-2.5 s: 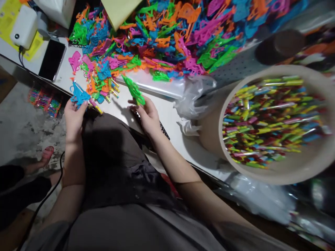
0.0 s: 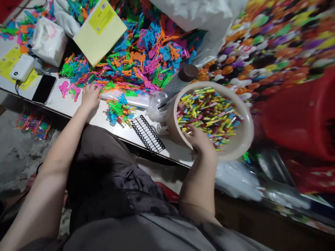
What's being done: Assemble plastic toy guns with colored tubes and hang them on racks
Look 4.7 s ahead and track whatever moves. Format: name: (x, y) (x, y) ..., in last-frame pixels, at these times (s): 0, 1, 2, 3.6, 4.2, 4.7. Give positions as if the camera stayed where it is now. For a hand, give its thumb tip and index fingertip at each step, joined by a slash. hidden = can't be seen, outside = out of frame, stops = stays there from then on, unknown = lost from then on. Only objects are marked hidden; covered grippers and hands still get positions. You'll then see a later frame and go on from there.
orange toy gun: hidden (105, 130) (116, 158) (107, 134) (93, 111) (97, 107)
green toy gun: hidden (112, 138) (125, 162) (106, 141) (89, 118) (95, 112)
yellow-green tubes: hidden hidden (140, 157) (114, 146) (105, 129) (99, 118)
pair of colored tubes: hidden hidden hidden (178, 101) (129, 89) hidden
left hand: (102, 98)/(103, 89) (115, 129)/(110, 123) (128, 156)/(116, 149) (116, 138)/(112, 134) (100, 119)/(97, 115) (99, 112)/(94, 104)

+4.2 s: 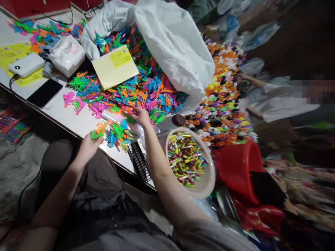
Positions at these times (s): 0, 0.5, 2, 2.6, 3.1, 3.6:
orange toy gun: (101, 129) (102, 125) (115, 138) (115, 138) hidden hidden
green toy gun: (95, 135) (99, 129) (111, 141) (111, 141) hidden hidden
yellow-green tubes: (107, 150) (101, 136) (113, 147) (113, 147) hidden hidden
pair of colored tubes: (132, 116) hidden (137, 175) (132, 174) (115, 148) hidden
pink toy gun: hidden hidden (114, 173) (112, 171) (102, 136) hidden
orange toy gun: hidden hidden (122, 177) (120, 175) (106, 142) hidden
left hand: (104, 138)/(101, 133) (102, 130)/(99, 121) (127, 176)/(118, 169) (123, 173)/(115, 169) (112, 143)/(107, 137) (100, 122)/(94, 112)

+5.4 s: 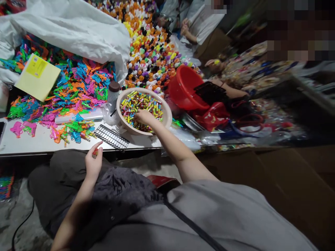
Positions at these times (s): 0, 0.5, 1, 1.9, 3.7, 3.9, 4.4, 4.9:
handful of colored tubes: (95, 152) (106, 133) (106, 138) (93, 156) hidden (51, 187) (60, 185) (61, 185)
pink toy gun: hidden hidden hidden hidden (81, 105) (77, 113) (75, 166) (76, 167)
orange toy gun: hidden hidden hidden hidden (84, 101) (76, 107) (82, 162) (83, 164)
left hand: (101, 147)/(101, 143) (111, 129)/(108, 122) (103, 143)/(108, 135) (93, 154)/(95, 145) unknown
right hand: (138, 119)/(137, 118) (115, 125)/(114, 124) (110, 129)/(111, 128) (91, 147)/(96, 145) (79, 101)/(80, 101) (65, 111)/(66, 112) (55, 172)/(55, 166) (72, 168)/(76, 163)

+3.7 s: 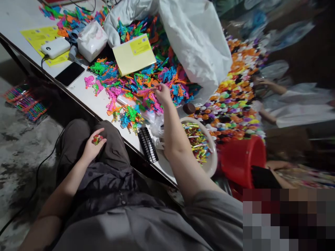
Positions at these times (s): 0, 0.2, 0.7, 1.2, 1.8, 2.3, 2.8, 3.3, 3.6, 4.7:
handful of colored tubes: hidden (94, 139) (103, 143) (101, 144) (97, 143) (75, 136) (94, 133) (149, 104) (150, 105) (130, 139)
pink toy gun: (145, 92) (145, 97) (112, 137) (110, 138) (107, 138) (103, 100) stops
orange toy gun: (150, 91) (149, 91) (119, 139) (117, 140) (114, 142) (110, 108) stops
right hand: (152, 88)/(152, 88) (148, 89)/(145, 89) (116, 132)/(115, 126) (127, 140)/(125, 137) (120, 144)/(121, 142) (107, 99)/(107, 97) (96, 139)/(91, 135) (143, 106)/(142, 108) (149, 104)/(150, 105) (125, 145)/(119, 137)

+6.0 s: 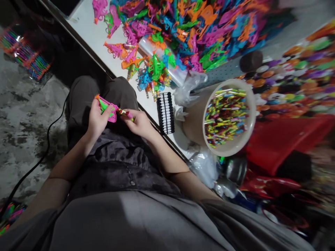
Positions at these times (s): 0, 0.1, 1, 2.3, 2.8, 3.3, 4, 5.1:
handful of colored tubes: (126, 114) (129, 109) (175, 60) (198, 85) (168, 103) (155, 108) (147, 112) (179, 53)
pink toy gun: (109, 112) (113, 106) (136, 39) (130, 58) (130, 58) (130, 58) (130, 58) hidden
small green toy gun: (104, 106) (106, 99) hidden (128, 48) (128, 48) (128, 48) (128, 48) hidden
blue toy gun: hidden hidden hidden (152, 90) (136, 99) (131, 108) (125, 112) (161, 65)
small pink toy gun: hidden hidden hidden (148, 96) (135, 106) (129, 113) (122, 114) hidden
left hand: (113, 104)/(107, 98) (115, 98)/(111, 93) (137, 58)/(135, 46) (151, 97)/(154, 85) (138, 105)/(134, 97) (134, 108)/(131, 105) (131, 111)/(129, 109) (123, 87)/(121, 75)
right hand: (120, 118)/(118, 119) (124, 114)/(121, 112) (173, 62)/(173, 54) (181, 85)/(178, 69) (149, 104)/(146, 92) (145, 108)/(139, 104) (138, 113)/(132, 107) (171, 51)/(171, 48)

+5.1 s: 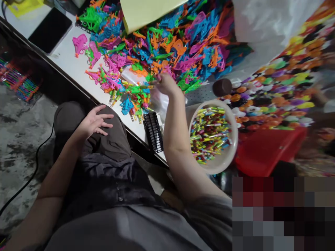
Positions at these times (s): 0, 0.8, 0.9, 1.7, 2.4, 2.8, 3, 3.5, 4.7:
handful of colored tubes: (159, 79) (143, 138) (132, 156) (117, 130) (120, 130) (120, 131) (120, 132) (120, 129) (121, 129)
green toy gun: hidden (121, 123) (113, 135) (105, 135) (107, 135) (106, 135) (106, 134) (107, 135) (109, 131)
left hand: (105, 120)/(105, 106) (126, 136)/(121, 120) (119, 139)/(115, 128) (109, 133)/(98, 127) (109, 132)/(96, 127) (107, 133)/(96, 127) (107, 133)/(96, 127) (109, 134)/(97, 128) (45, 19)/(55, 35)
right hand: (151, 78)/(152, 75) (135, 125)/(127, 117) (116, 146)/(108, 134) (115, 133)/(111, 128) (118, 133)/(116, 127) (119, 135)/(117, 129) (119, 136)/(117, 129) (119, 131)/(115, 124) (121, 131)/(116, 128)

